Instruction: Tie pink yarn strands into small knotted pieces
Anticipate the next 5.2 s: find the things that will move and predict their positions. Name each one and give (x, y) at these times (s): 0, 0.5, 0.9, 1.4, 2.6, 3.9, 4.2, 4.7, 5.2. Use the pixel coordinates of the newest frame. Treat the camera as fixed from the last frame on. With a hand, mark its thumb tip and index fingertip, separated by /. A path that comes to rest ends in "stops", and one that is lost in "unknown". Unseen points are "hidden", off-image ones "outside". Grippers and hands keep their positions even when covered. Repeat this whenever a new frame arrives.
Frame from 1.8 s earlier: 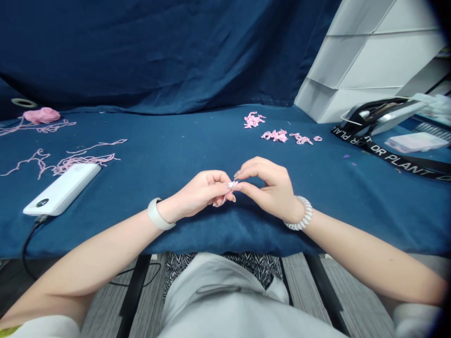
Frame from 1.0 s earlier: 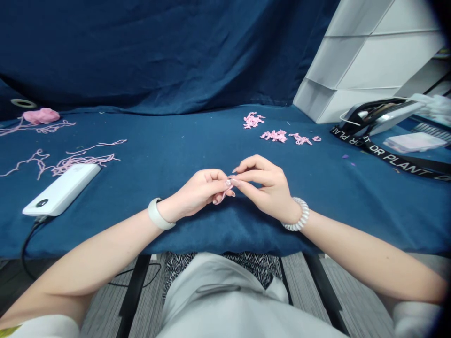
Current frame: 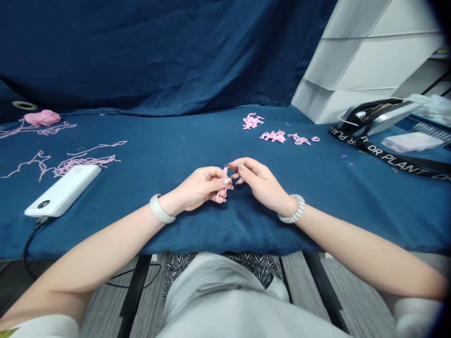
pink yarn strand, folded and knotted: (225, 181) (223, 179) (222, 176) (219, 171) (224, 187) (233, 172) (237, 177) (232, 183) (228, 179)
left hand: (235, 182)/(227, 184) (232, 177)/(224, 181) (230, 172)/(225, 176) (225, 167)/(221, 170) (234, 186)/(226, 192) (224, 179)/(227, 181) (231, 189)/(229, 189) (236, 207)/(235, 207) (235, 204)/(236, 203)
right hand: (235, 166)/(229, 168) (231, 172)/(231, 176) (217, 188)/(217, 189) (220, 182)/(224, 196) (228, 180)/(223, 181) (238, 162)/(239, 167) (237, 163)/(238, 169) (228, 176)/(233, 184) (226, 178)/(232, 184)

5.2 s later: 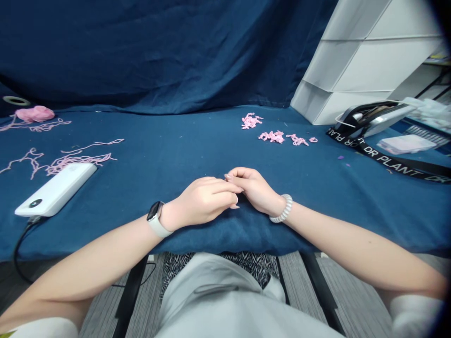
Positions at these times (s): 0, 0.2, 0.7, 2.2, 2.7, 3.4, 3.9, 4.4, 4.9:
pink yarn strand, folded and knotted: (227, 179) (226, 178) (227, 172) (227, 172) (228, 174) (231, 187) (233, 205) (231, 185) (226, 179)
left hand: (234, 204)/(234, 203) (233, 202)/(234, 203) (225, 182)/(232, 179) (231, 174)/(219, 173) (234, 180)/(223, 177) (237, 188)/(229, 186) (240, 209)/(234, 200) (236, 190)/(231, 190) (232, 178)/(226, 182)
right hand: (224, 178)/(231, 184) (224, 179)/(230, 185) (225, 181)/(229, 183) (231, 173)/(233, 179) (231, 176)/(233, 179) (231, 189)/(232, 190) (229, 217)/(215, 164) (225, 190)/(235, 145) (239, 164)/(233, 175)

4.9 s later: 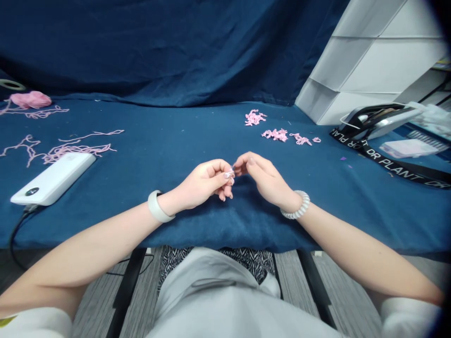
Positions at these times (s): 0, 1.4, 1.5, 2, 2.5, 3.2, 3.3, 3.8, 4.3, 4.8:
left hand: (236, 175)/(229, 179) (235, 172)/(229, 176) (236, 172)/(230, 177) (236, 172)/(230, 177) (235, 174)/(232, 180) (240, 184)/(237, 180) (238, 181)/(235, 182) (238, 173)/(232, 181) stops
right hand: (244, 160)/(236, 171) (234, 172)/(240, 180) (235, 172)/(240, 181) (235, 181)/(239, 188) (236, 181)/(238, 186) (238, 182)/(238, 186) (237, 182)/(239, 186) (234, 181)/(240, 187) (232, 185)/(242, 192) (231, 189)/(235, 186)

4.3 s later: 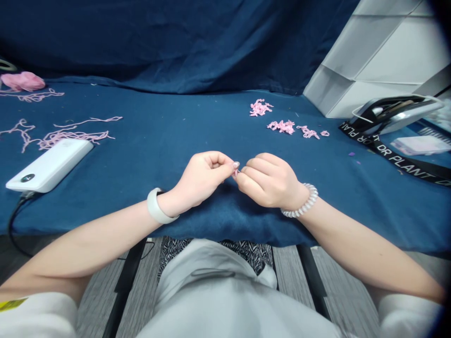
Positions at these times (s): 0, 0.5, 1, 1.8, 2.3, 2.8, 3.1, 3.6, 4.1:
pink yarn strand, folded and knotted: (235, 173) (234, 170) (236, 177) (234, 180) (235, 176) (235, 169) (234, 175) (236, 163) (238, 160)
left hand: (241, 164)/(234, 173) (240, 164)/(229, 170) (241, 174)/(233, 179) (233, 161)/(225, 161) (227, 154)/(227, 159) (229, 147)/(223, 148) (230, 149)/(225, 152) (230, 147)/(227, 150) (241, 161)/(239, 160)
right hand: (236, 177)/(246, 185) (235, 182)/(239, 178) (236, 181)/(243, 179) (236, 183)/(228, 175) (241, 173)/(236, 179) (242, 166)/(236, 171) (240, 171)/(235, 176) (237, 165)/(239, 167) (237, 160)/(238, 161)

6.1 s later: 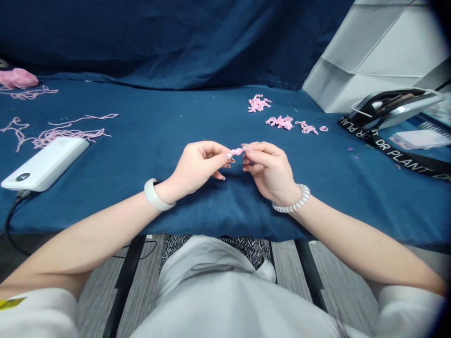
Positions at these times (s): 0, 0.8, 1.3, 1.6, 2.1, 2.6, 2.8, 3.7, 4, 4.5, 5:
pink yarn strand, folded and knotted: (237, 152) (234, 165) (238, 165) (240, 164) (240, 161) (234, 155) (237, 155) (232, 155) (234, 153) (260, 104) hidden
left hand: (235, 155)/(232, 158) (238, 167)/(235, 170) (237, 167)/(232, 171) (235, 165)/(234, 169) (234, 161)/(233, 165) (231, 157)/(229, 159) (236, 161)/(234, 145) (232, 147)/(228, 159) (221, 141)/(226, 152) (226, 153)/(231, 163) (231, 161)/(235, 168)
right hand: (244, 153)/(246, 151) (234, 174)/(232, 169) (233, 174)/(232, 164) (233, 173)/(245, 167) (236, 172)/(242, 162) (240, 156)/(239, 156) (239, 153)/(242, 157) (236, 156)/(237, 162) (238, 152)/(235, 157) (262, 106)/(262, 111) unknown

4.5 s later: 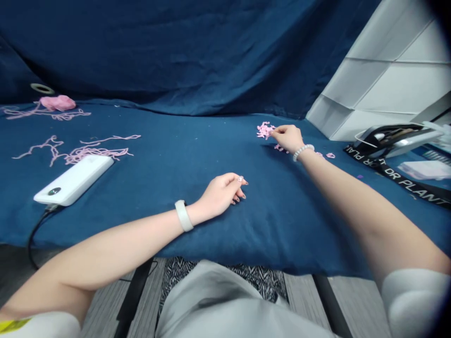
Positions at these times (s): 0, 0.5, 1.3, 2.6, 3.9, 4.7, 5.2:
pink yarn strand: (111, 138) (111, 138) (116, 136) (238, 202) (248, 184) (240, 160) (243, 155)
left hand: (243, 177)/(246, 186) (248, 185)/(250, 191) (126, 142)/(111, 142) (229, 175)/(229, 171) (241, 175)/(243, 170) (209, 155)/(210, 156) (202, 149)/(198, 156)

